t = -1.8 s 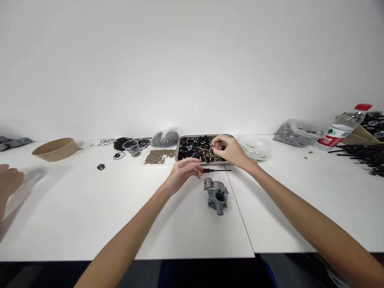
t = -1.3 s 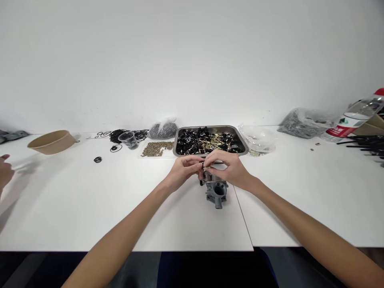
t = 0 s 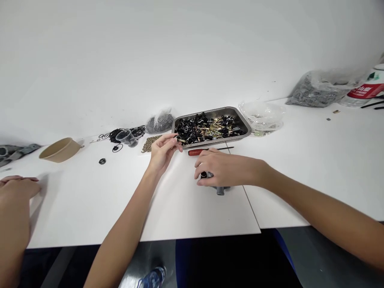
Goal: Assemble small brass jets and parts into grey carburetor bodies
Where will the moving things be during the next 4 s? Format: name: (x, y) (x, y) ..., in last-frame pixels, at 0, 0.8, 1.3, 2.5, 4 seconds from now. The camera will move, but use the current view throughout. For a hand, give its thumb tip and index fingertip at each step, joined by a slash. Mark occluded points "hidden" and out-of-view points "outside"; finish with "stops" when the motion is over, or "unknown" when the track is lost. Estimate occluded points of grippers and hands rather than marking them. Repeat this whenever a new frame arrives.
grey carburetor body: (218, 184) (218, 184) (218, 184) (218, 171) (219, 167)
brass shaft with black lever: (179, 142) (180, 141) (179, 142) (199, 161) (206, 165)
brass shaft with black lever: (204, 174) (198, 179) (204, 135) hidden hidden
left hand: (179, 140)/(178, 136) (178, 140)/(177, 137) (177, 140)/(176, 136) (200, 160)/(198, 154) (205, 162)/(204, 160)
right hand: (199, 183)/(203, 184) (202, 180)/(211, 182) (208, 142)/(204, 139) (212, 149)/(209, 157) (219, 146)/(213, 151)

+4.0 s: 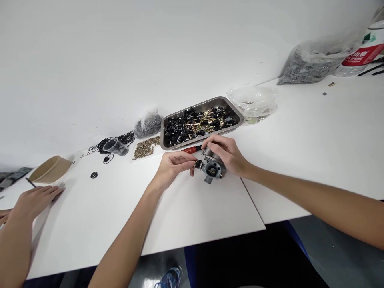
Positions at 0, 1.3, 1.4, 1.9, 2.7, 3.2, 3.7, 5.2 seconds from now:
red-handled screwdriver: (197, 149) (197, 149) (197, 149) (195, 150) (157, 147) (125, 158) (123, 160) (117, 161)
left hand: (196, 164)/(196, 161) (196, 169)/(200, 159) (196, 172)/(200, 160) (187, 157)/(190, 150) (148, 142)/(145, 142) (110, 152)/(114, 160) (109, 156)/(110, 163) (106, 158)/(105, 163)
right hand: (209, 144)/(204, 150) (210, 141)/(205, 149) (209, 140)/(205, 149) (202, 151)/(191, 151) (203, 149)/(194, 150) (206, 134)/(202, 134) (217, 105)/(211, 107) (206, 117)/(198, 113)

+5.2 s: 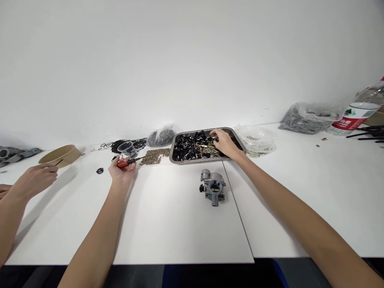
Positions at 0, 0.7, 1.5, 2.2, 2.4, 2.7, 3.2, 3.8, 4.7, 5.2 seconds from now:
round brass valve disc: hidden hidden hidden hidden hidden (250, 133) (237, 119) (211, 181) hidden hidden
right hand: (215, 142)/(209, 137) (214, 141)/(205, 135) (247, 141)/(242, 139) (253, 144)/(248, 142) (251, 142)/(248, 141) (254, 135)/(250, 135) (239, 117)/(236, 117) (214, 181)/(209, 181) (214, 187)/(207, 188) (215, 187)/(207, 187)

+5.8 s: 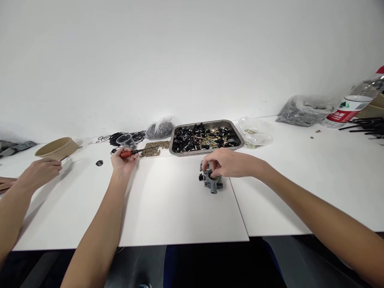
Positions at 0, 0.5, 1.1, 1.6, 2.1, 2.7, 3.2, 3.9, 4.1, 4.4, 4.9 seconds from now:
red-handled screwdriver: (133, 152) (133, 152) (133, 152) (133, 152) (133, 151) (132, 152) (132, 152) (131, 152) (136, 149) (153, 151) (165, 155)
left hand: (126, 148)/(123, 150) (125, 148)/(123, 151) (125, 148)/(122, 150) (125, 147)/(122, 151) (125, 148)/(122, 151) (125, 148)/(122, 151) (125, 148)/(123, 151) (125, 148)/(121, 150) (128, 145)/(124, 148) (146, 143)/(142, 147) (158, 145)/(154, 151)
right hand: (212, 175)/(206, 174) (212, 171)/(211, 175) (213, 173)/(210, 176) (213, 174)/(208, 173) (216, 170)/(205, 171) (213, 174)/(209, 171) (215, 172)/(207, 170) (210, 174)/(208, 169) (202, 157)/(204, 159) (198, 160)/(198, 157) (199, 164)/(197, 162)

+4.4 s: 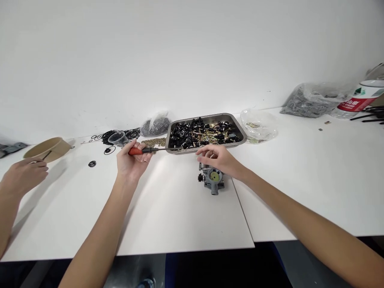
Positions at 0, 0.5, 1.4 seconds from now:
red-handled screwdriver: (146, 150) (159, 155) (175, 136)
left hand: (138, 142)/(133, 147) (151, 144)/(146, 151) (170, 111)/(162, 127)
right hand: (196, 159)/(196, 156) (197, 165)/(195, 161) (203, 161)/(205, 159)

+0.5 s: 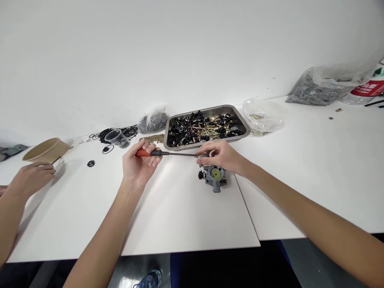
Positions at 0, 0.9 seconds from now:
red-handled screwdriver: (156, 153) (169, 131)
left hand: (146, 141)/(142, 149) (162, 103)/(154, 122)
right hand: (197, 162)/(195, 158) (202, 158)/(205, 156)

